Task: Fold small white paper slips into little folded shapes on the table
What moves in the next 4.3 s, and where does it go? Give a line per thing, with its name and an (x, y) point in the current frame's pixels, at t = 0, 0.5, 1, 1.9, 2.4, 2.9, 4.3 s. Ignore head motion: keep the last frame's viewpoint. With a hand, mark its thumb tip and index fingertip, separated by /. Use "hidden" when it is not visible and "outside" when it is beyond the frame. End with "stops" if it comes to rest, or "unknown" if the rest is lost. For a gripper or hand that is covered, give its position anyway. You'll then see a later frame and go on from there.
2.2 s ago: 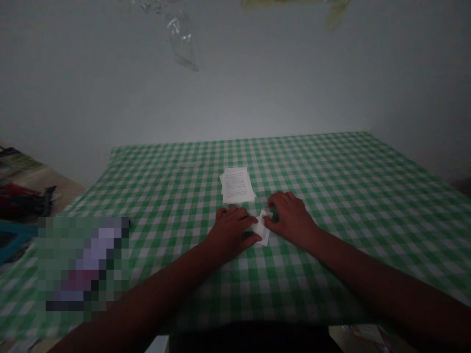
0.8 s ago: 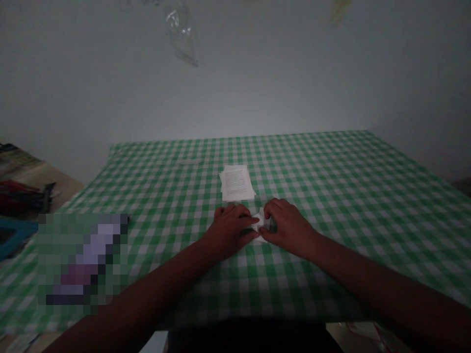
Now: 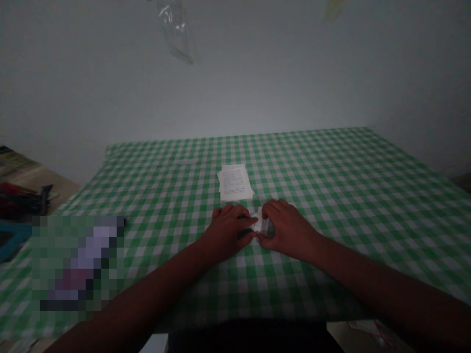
right hand: (259, 235)/(264, 222) (264, 219)/(267, 213) (261, 235)/(261, 217) (263, 216)/(262, 207) (262, 215)/(264, 210) (268, 210)/(267, 210) (272, 207)/(271, 212)

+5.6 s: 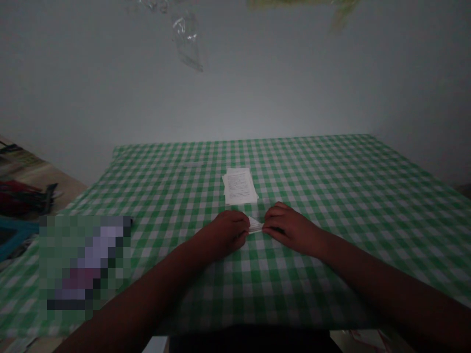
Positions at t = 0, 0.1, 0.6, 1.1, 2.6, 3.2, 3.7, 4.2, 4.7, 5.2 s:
left hand: (247, 235)/(251, 236) (247, 235)/(250, 236) (248, 228)/(250, 227) (244, 226)/(251, 224) (241, 227)/(249, 223) (243, 231)/(251, 228) (243, 229)/(251, 229) (240, 231)/(249, 230) (238, 229)/(250, 230) (245, 230)/(249, 229)
right hand: (264, 231)/(264, 235) (265, 230)/(266, 233) (264, 228)/(260, 230) (257, 252)/(244, 233) (256, 255)/(242, 233) (260, 253)/(246, 230) (260, 253)/(247, 230) (255, 251)/(244, 234) (253, 251)/(242, 237) (262, 242)/(247, 230)

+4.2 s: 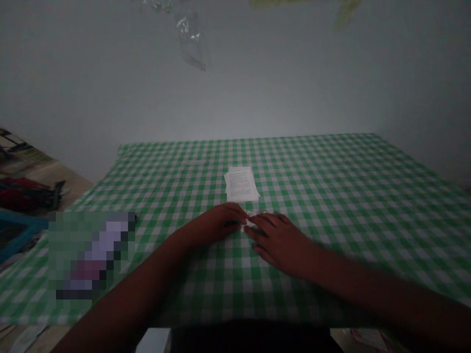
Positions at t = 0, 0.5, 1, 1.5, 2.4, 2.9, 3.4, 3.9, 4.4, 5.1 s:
small folded white paper slip: (249, 223) (249, 223) (254, 219) (254, 220) (261, 229) stops
left hand: (241, 228)/(249, 228) (239, 226)/(251, 228) (245, 228)/(249, 226) (245, 226)/(247, 228) (260, 246)/(262, 227) (259, 244)/(262, 226) (260, 245)/(266, 227) (259, 238)/(265, 228) (257, 245)/(267, 225) (256, 245)/(268, 225)
right hand: (255, 248)/(244, 231) (253, 248)/(242, 234) (262, 239)/(248, 228) (274, 235)/(262, 220) (268, 225)/(273, 219) (267, 228)/(272, 222) (270, 217)/(277, 214) (271, 216)/(277, 211) (265, 238)/(270, 230) (268, 229)/(274, 222)

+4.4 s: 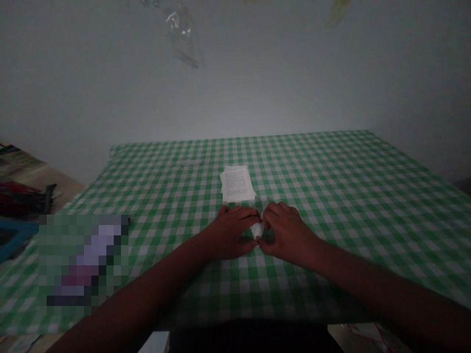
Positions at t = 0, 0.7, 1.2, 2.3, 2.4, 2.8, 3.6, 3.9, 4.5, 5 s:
small folded white paper slip: (257, 229) (257, 229) (257, 231) (257, 229) (258, 230) (255, 225) (256, 224) (250, 210) (256, 225) (255, 218)
left hand: (254, 244)/(264, 224) (252, 244)/(264, 223) (253, 245)/(265, 223) (252, 245)/(262, 223) (255, 249)/(262, 229) (254, 238)/(255, 228) (248, 229)/(252, 225) (227, 216)/(230, 212) (254, 228)/(250, 231) (247, 224)/(245, 226)
right hand: (261, 237)/(266, 229) (265, 227)/(270, 221) (265, 228)/(270, 222) (268, 209)/(273, 206) (267, 216)/(263, 209) (264, 232)/(254, 221) (258, 229)/(259, 233) (270, 217)/(270, 221) (260, 226)/(259, 227) (267, 220)/(263, 216)

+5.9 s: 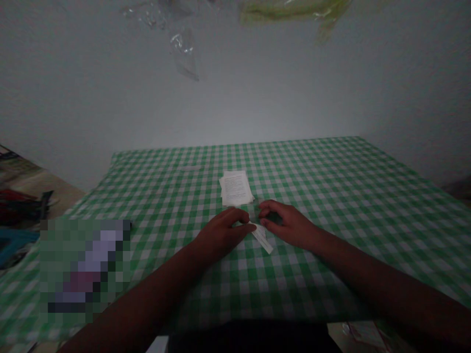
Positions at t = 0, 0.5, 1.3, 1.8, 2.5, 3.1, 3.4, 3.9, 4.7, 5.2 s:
small folded white paper slip: (260, 235) (259, 223) (254, 220) (252, 222) (251, 221) (251, 219) (251, 219) (252, 219) stops
left hand: (250, 230)/(252, 228) (248, 228)/(257, 221) (250, 226)/(251, 219) (247, 227)/(247, 225) (241, 222)/(246, 222) (242, 219)/(242, 216) (242, 220)/(244, 220) stops
right hand: (263, 223)/(259, 212) (269, 222)/(266, 219) (265, 222)/(257, 222) (260, 223)/(256, 221) (261, 222)/(256, 222) (260, 221)/(256, 221) (260, 220)/(256, 220) (260, 219)/(255, 219) (265, 218)/(264, 216) (263, 219)/(263, 216)

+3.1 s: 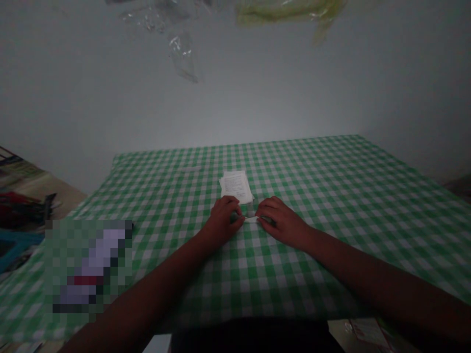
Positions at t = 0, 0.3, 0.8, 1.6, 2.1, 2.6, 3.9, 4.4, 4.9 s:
left hand: (242, 218)/(241, 216) (241, 220)/(244, 219) (245, 222)/(244, 222) (242, 219)/(243, 220) (243, 219)/(243, 220) (241, 218)/(242, 219) (240, 223)/(236, 225) (240, 230)/(256, 224) (246, 231)/(257, 224)
right hand: (260, 220)/(255, 220) (260, 219)/(255, 219) (259, 218)/(254, 219) (265, 217)/(263, 215) (262, 218)/(263, 215) (261, 217)/(263, 219) (262, 218)/(259, 217) (262, 227)/(260, 228) (263, 231)/(261, 231)

